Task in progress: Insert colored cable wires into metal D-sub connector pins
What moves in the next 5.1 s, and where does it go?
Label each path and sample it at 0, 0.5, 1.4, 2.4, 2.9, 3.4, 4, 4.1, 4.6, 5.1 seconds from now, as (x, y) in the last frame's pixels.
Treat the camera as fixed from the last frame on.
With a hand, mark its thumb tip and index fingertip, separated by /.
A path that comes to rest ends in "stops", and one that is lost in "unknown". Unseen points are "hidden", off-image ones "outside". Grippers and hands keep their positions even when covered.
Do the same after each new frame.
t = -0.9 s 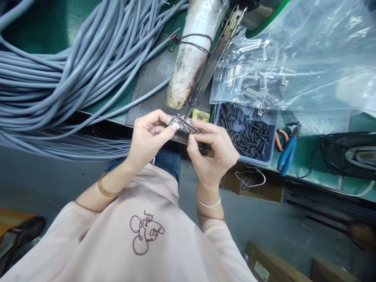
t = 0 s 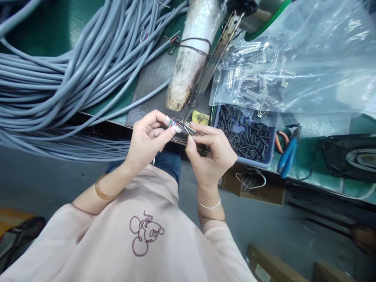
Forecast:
gray cable with colored wire ends: (172, 123) (174, 125) (175, 123) (174, 139) (171, 136) (171, 135) (173, 125) (173, 125) (173, 126) (175, 139)
metal D-sub connector: (186, 127) (185, 126) (187, 124) (184, 139) (179, 138) (181, 132) (184, 124) (184, 124) (184, 123) (180, 136)
left hand: (180, 132)/(169, 128) (182, 134)/(171, 132) (186, 131)/(171, 131) (178, 149)/(179, 146) (179, 146)/(169, 141) (178, 142)/(167, 140) (179, 128)/(169, 132) (179, 128)/(169, 131) (179, 131)/(168, 133) (182, 146)/(176, 141)
right hand: (189, 137)/(189, 143) (187, 136)/(188, 143) (186, 133)/(187, 139) (185, 146)/(187, 151) (184, 151)/(183, 157) (188, 141)/(188, 145) (185, 132)/(186, 141) (185, 133)/(185, 140) (187, 133)/(188, 140) (183, 143)/(178, 133)

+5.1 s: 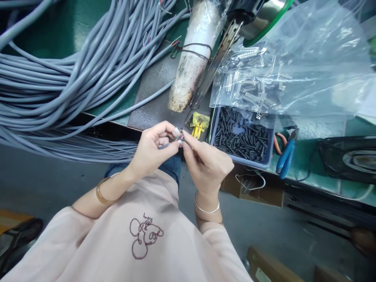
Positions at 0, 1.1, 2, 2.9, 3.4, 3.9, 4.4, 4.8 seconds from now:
gray cable with colored wire ends: (177, 139) (173, 138) (175, 125) (176, 124) (176, 125) (176, 131) (177, 144) (173, 151)
metal D-sub connector: (182, 136) (184, 138) (184, 124) (185, 123) (185, 123) (184, 129) (188, 140) (183, 142)
left hand: (184, 146)/(178, 141) (182, 146)/(169, 142) (181, 131)/(174, 132) (187, 131)/(172, 131) (184, 132)/(172, 131) (183, 138)/(172, 137) (171, 155)/(180, 139) (175, 160)/(183, 145)

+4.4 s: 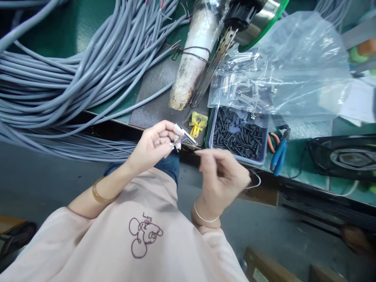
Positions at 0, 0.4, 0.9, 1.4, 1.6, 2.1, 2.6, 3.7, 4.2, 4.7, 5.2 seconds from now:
gray cable with colored wire ends: (177, 141) (174, 148) (173, 149) (173, 146) (174, 145) (175, 144) (174, 139) (176, 122) (176, 123) (176, 125) (177, 127)
metal D-sub connector: (188, 137) (183, 139) (181, 141) (179, 138) (179, 139) (180, 140) (181, 138) (184, 119) (184, 119) (185, 121) (184, 124)
thin silver solder wire: hidden hidden hidden hidden hidden hidden (206, 127) (205, 103) (205, 105) (218, 118) hidden
left hand: (172, 151)/(181, 136) (176, 157)/(183, 142) (172, 156)/(182, 146) (176, 152)/(179, 146) (178, 151)/(175, 147) (183, 151)/(175, 149) (179, 146)/(168, 143) (179, 127)/(172, 128) (179, 128)/(172, 129) (178, 132)/(170, 131) (179, 132)/(172, 132)

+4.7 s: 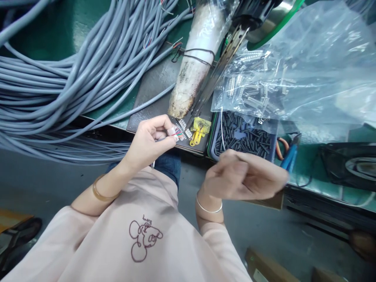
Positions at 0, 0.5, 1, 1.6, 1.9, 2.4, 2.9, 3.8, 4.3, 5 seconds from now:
thin silver solder wire: (222, 129) hidden hidden hidden (210, 111) (211, 114) (211, 113) (209, 110) (210, 112) (213, 114)
right hand: (239, 161)/(247, 154) (189, 144)/(188, 150) (189, 141)/(191, 148) (189, 142)/(190, 149) (188, 140)/(188, 147) stops

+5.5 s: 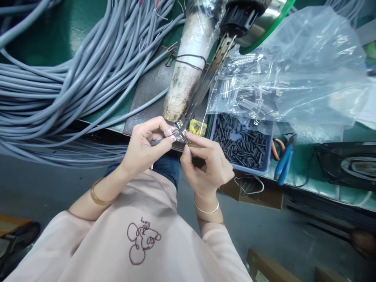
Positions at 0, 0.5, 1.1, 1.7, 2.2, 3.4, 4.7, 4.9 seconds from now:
gray cable with colored wire ends: (174, 134) (170, 160) (164, 176) (164, 158) (168, 156) (172, 133) (169, 148) (167, 156)
metal D-sub connector: (182, 132) (182, 163) (182, 171) (176, 150) (177, 149) (180, 130) (181, 143) (180, 148)
thin silver solder wire: (204, 118) (215, 147) (194, 144) (200, 136) (201, 135) (204, 113) (218, 147) hidden
left hand: (175, 141)/(168, 141) (176, 171)/(164, 164) (173, 182)/(170, 185) (167, 163)/(166, 157) (171, 162)/(163, 157) (173, 139)/(168, 139) (170, 156)/(171, 154) (165, 159)/(172, 156)
right hand: (185, 146)/(184, 154) (195, 189)/(197, 191) (183, 164)/(191, 172) (190, 160)/(193, 161) (184, 158)/(182, 162) (183, 142)/(184, 150) (188, 177)/(185, 174) (166, 162)/(166, 167)

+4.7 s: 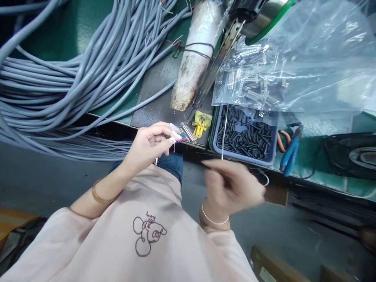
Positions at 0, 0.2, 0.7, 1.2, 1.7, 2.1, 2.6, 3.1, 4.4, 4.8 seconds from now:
gray cable with colored wire ends: (176, 138) (174, 145) (194, 194) (174, 151) (173, 148) (171, 149) (169, 151) (169, 155) (176, 126) (179, 121)
metal D-sub connector: (188, 132) (188, 137) (209, 192) (185, 137) (184, 134) (181, 135) (177, 138) (182, 141) (184, 124) (187, 119)
thin silver solder wire: (224, 135) hidden hidden hidden (215, 124) (212, 123) (210, 123) (205, 116) (209, 106) (210, 100)
small black heat-shrink sleeve: hidden hidden (249, 125) (242, 140) (194, 148) (190, 151) (186, 152) (176, 154) hidden hidden
left hand: (177, 145)/(178, 144) (172, 148)/(179, 145) (191, 194)/(202, 207) (182, 155)/(186, 150) (182, 151)/(185, 146) (176, 151)/(182, 147) (173, 152)/(179, 150) (173, 161)/(176, 147) (181, 132)/(172, 132) (181, 126)/(175, 126)
right hand: (195, 164)/(191, 163) (173, 152)/(173, 157) (242, 117)/(244, 129) (248, 136)/(246, 143) (197, 148)/(194, 151) (194, 146)/(190, 152) (191, 147)/(188, 154) (179, 151)/(176, 155) (191, 140)/(190, 145) (193, 132)/(191, 137)

